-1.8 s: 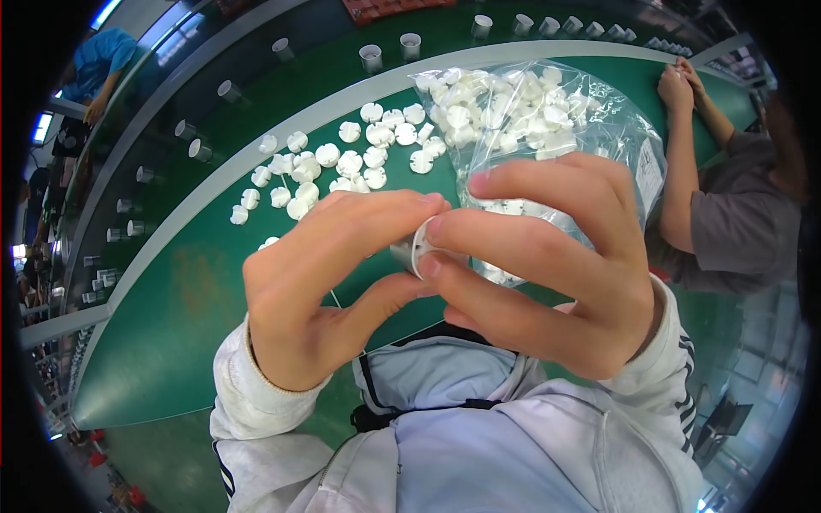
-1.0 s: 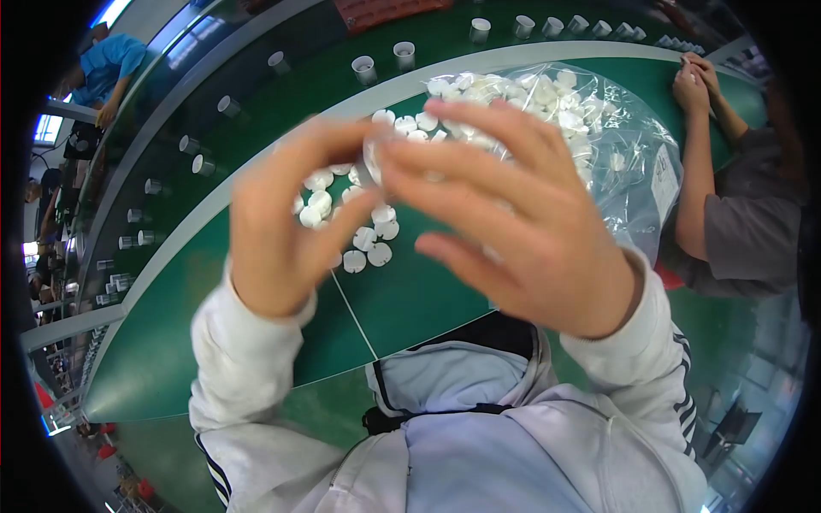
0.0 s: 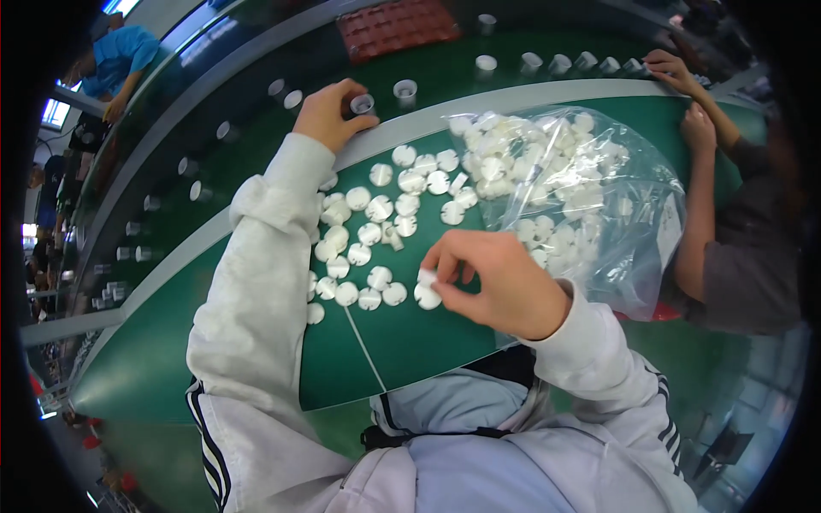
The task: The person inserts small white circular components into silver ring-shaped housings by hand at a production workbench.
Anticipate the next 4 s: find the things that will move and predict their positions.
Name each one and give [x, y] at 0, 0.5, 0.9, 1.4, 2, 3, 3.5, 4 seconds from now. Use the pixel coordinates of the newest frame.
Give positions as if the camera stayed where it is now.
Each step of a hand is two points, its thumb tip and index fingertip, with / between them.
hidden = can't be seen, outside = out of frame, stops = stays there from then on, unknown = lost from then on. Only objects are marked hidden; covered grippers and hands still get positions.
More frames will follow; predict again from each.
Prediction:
silver cylindrical housing: [362, 105] [317, 172] [361, 353] [422, 330] [432, 325] [452, 316] [471, 313] [421, 333]
white round plastic insert: [428, 278] [471, 338] [467, 336] [471, 323] [455, 313] [468, 315] [474, 313] [424, 332]
white round plastic insert: [427, 296] [462, 362] [462, 362] [462, 362] [462, 362] hidden hidden hidden
left hand: [367, 120]/[358, 91] [316, 183]/[311, 144] [359, 368]/[346, 308] [426, 345]/[423, 302] [435, 340]/[444, 313] [453, 333]/[435, 276] [468, 327]/[459, 274] [430, 346]/[407, 302]
right hand: [436, 284]/[449, 272] [462, 338]/[453, 301] [477, 345]/[465, 327] [479, 322]/[476, 308] [464, 339]/[459, 304] [485, 338]/[475, 320] [506, 344]/[489, 323] [459, 363]/[437, 337]

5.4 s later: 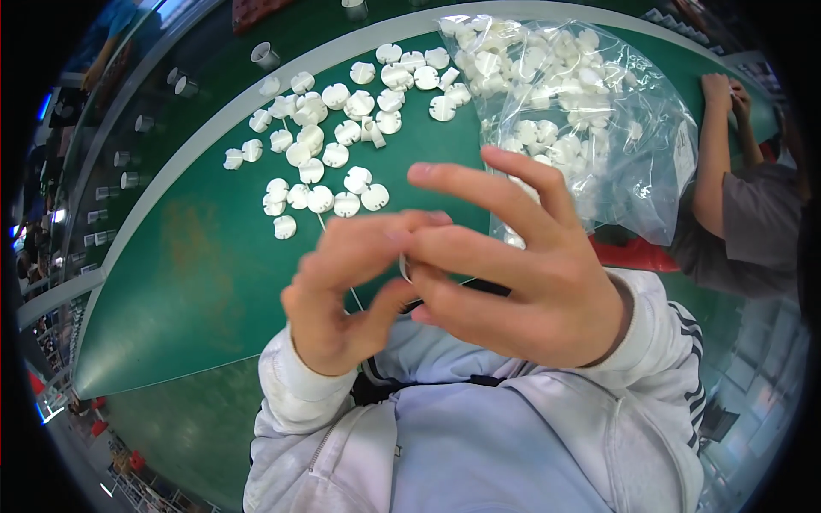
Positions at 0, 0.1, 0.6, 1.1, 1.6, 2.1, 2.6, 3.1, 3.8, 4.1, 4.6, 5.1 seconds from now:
silver cylindrical housing: [409, 265] [401, 257] [264, 28] [259, 49] stops
silver cylindrical housing: [264, 55] [264, 55] [264, 55] [249, 67] [186, 54] [298, 183] [398, 247] [397, 249] [401, 235] [372, 216] [217, 19] [258, 23]
white round plastic insert: hidden hidden [260, 24] [255, 46] stops
white round plastic insert: hidden hidden hidden hidden [464, 290] [470, 315] [410, 264] [402, 253] [404, 236] [313, 128] [215, 17] [253, 20]
left hand: [411, 268]/[387, 222] [406, 268]/[384, 223] [272, 35]/[257, 14] [253, 76]/[248, 43] [237, 77]/[231, 51] [333, 206]/[303, 152] [409, 277]/[371, 227] [397, 270]/[361, 216] [396, 250]/[390, 199] [378, 228]/[369, 171] [256, 23]/[239, 12] [292, 37]/[287, 2]
right hand: [445, 305]/[432, 276] [439, 302]/[421, 271] [444, 374]/[440, 366] [459, 293]/[455, 273] [463, 302]/[457, 283] [471, 326]/[468, 316] [407, 317]/[384, 297] [424, 297]/[387, 285] [430, 283]/[404, 257] [405, 260]/[383, 222] [436, 229]/[420, 198] [418, 192]/[409, 165]

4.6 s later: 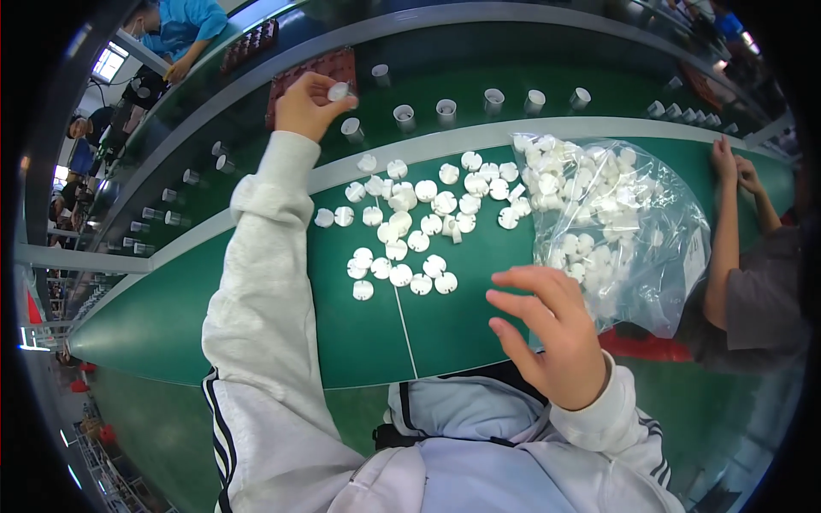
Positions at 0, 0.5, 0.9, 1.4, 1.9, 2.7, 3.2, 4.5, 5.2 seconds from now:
silver cylindrical housing: [339, 94] [312, 133] stops
silver cylindrical housing: [404, 117] [404, 117] [391, 111] [420, 226] [438, 261] [451, 272] [441, 261] [449, 290] [435, 277]
white round plastic insert: [337, 91] [310, 131] stops
white round plastic insert: [452, 227] [452, 227] [451, 224] [473, 239] [465, 267] [493, 268] [493, 279] [464, 313] [455, 296]
left hand: [351, 103]/[336, 86] [376, 125]/[376, 89] [396, 121]/[398, 99] [427, 256]/[433, 218] [448, 284]/[456, 250] [467, 296]/[475, 262] [462, 295]/[465, 244] [460, 332]/[457, 206] [448, 303]/[460, 210]
right hand: [505, 322]/[499, 297] [486, 291]/[485, 267] [462, 241]/[464, 226] [486, 261]/[486, 240] [476, 286]/[477, 258] [491, 298]/[490, 274] [498, 307]/[492, 273] [494, 331]/[477, 313] [456, 333]/[459, 299]

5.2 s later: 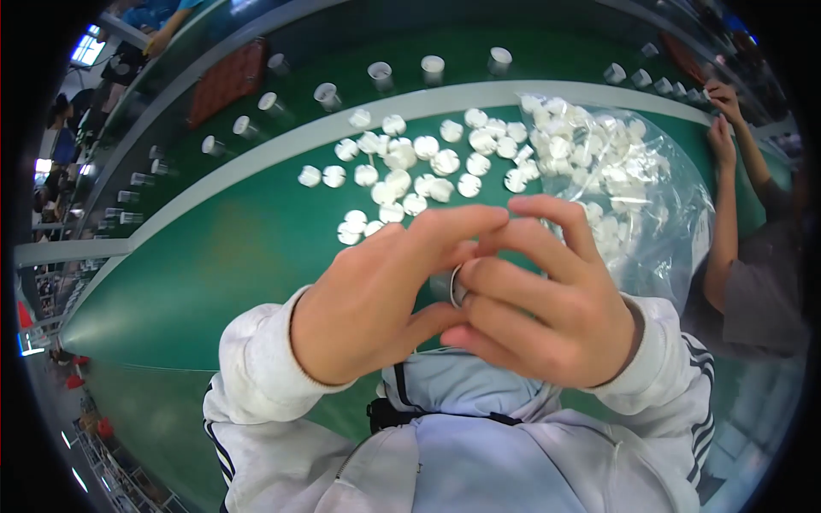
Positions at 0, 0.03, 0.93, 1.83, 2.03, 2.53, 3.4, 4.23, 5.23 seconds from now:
silver cylindrical housing: [450, 285] [443, 266] [305, 69] stops
silver cylindrical housing: [327, 96] [327, 96] [309, 99] [307, 228] [323, 261] [325, 273] stops
silver cylindrical housing: [380, 74] [380, 74] [380, 74] [352, 205] [348, 248] [360, 276] [454, 295] [476, 290] [481, 288]
white round plastic insert: [460, 285] [454, 267] [302, 65] stops
white round plastic insert: [456, 240] [456, 240] [456, 240] [456, 240] [456, 239] [461, 252] [474, 307] [502, 294] [510, 287]
left hand: [458, 302]/[475, 192] [454, 292]/[472, 185] [327, 105]/[325, 71] [320, 231]/[320, 197] [330, 268]/[325, 240] [369, 280]/[357, 249] [453, 311]/[454, 265] [462, 307]/[471, 260] [467, 317]/[477, 260]
right hand: [470, 337]/[474, 301] [468, 326]/[470, 290] [527, 223]/[521, 195] [468, 265]/[461, 243] [458, 256]/[455, 242] [483, 259]/[472, 251] [489, 330]/[474, 303] [489, 330]/[483, 304] [499, 312]/[490, 283]

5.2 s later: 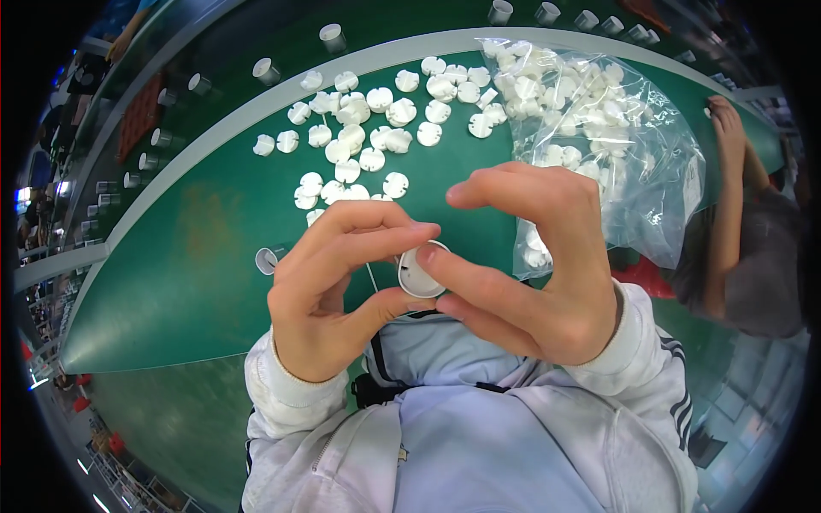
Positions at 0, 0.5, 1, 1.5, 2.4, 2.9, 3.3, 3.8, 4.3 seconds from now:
silver cylindrical housing: [422, 269] [439, 277] [432, 275] [432, 312] [434, 324] [431, 330] [430, 320] [431, 301] [418, 306]
white round plastic insert: [422, 271] [441, 276] [432, 276] [430, 314] [439, 317] [433, 319] [439, 306] [437, 283] [420, 289]
left hand: [424, 304]/[423, 232] [434, 304]/[434, 241] [430, 302]/[428, 247] [435, 345]/[428, 292] [428, 361]/[424, 314] [426, 363]/[425, 309] [422, 358]/[419, 304] [420, 328]/[422, 295] [418, 345]/[411, 295]
right hand: [464, 294]/[440, 260] [468, 301]/[440, 275] [444, 299]/[441, 268] [468, 339]/[441, 323] [461, 358]/[431, 362] [453, 362]/[433, 345] [437, 362]/[415, 350] [449, 351]/[417, 348] [456, 344]/[440, 336]

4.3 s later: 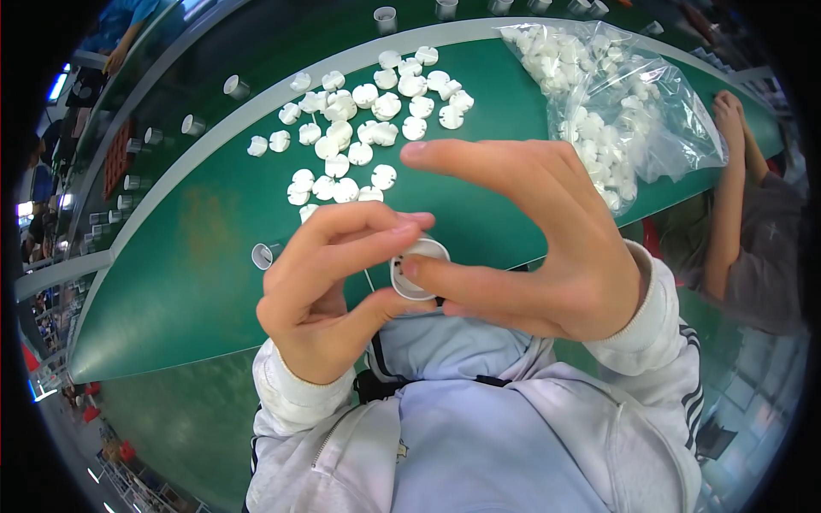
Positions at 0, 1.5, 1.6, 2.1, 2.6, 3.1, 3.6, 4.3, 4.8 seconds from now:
silver cylindrical housing: [419, 268] [275, 57] stops
silver cylindrical housing: [385, 19] [385, 19] [385, 19] [360, 35] [343, 46] [345, 51] [321, 31] [319, 93] [313, 94]
white round plastic insert: [418, 269] [272, 54] stops
white round plastic insert: hidden [411, 75] [409, 63] [386, 10] [357, 45] [389, 50] [347, 29] [313, 62] [303, 66]
left hand: [425, 298]/[413, 231] [382, 74]/[401, 59] [385, 68]/[400, 47] [371, 31]/[366, 4] [347, 61]/[336, 30] [347, 64]/[335, 41] [327, 39]/[314, 18] [311, 108]/[294, 50] [317, 105]/[292, 45]
right hand: [462, 288]/[446, 269] [417, 70]/[420, 50] [422, 46]/[430, 25] [381, 10]/[394, 4] [358, 35]/[352, 30] [409, 46]/[382, 45] [361, 32]/[330, 23] [323, 98]/[316, 51] [324, 97]/[302, 56]

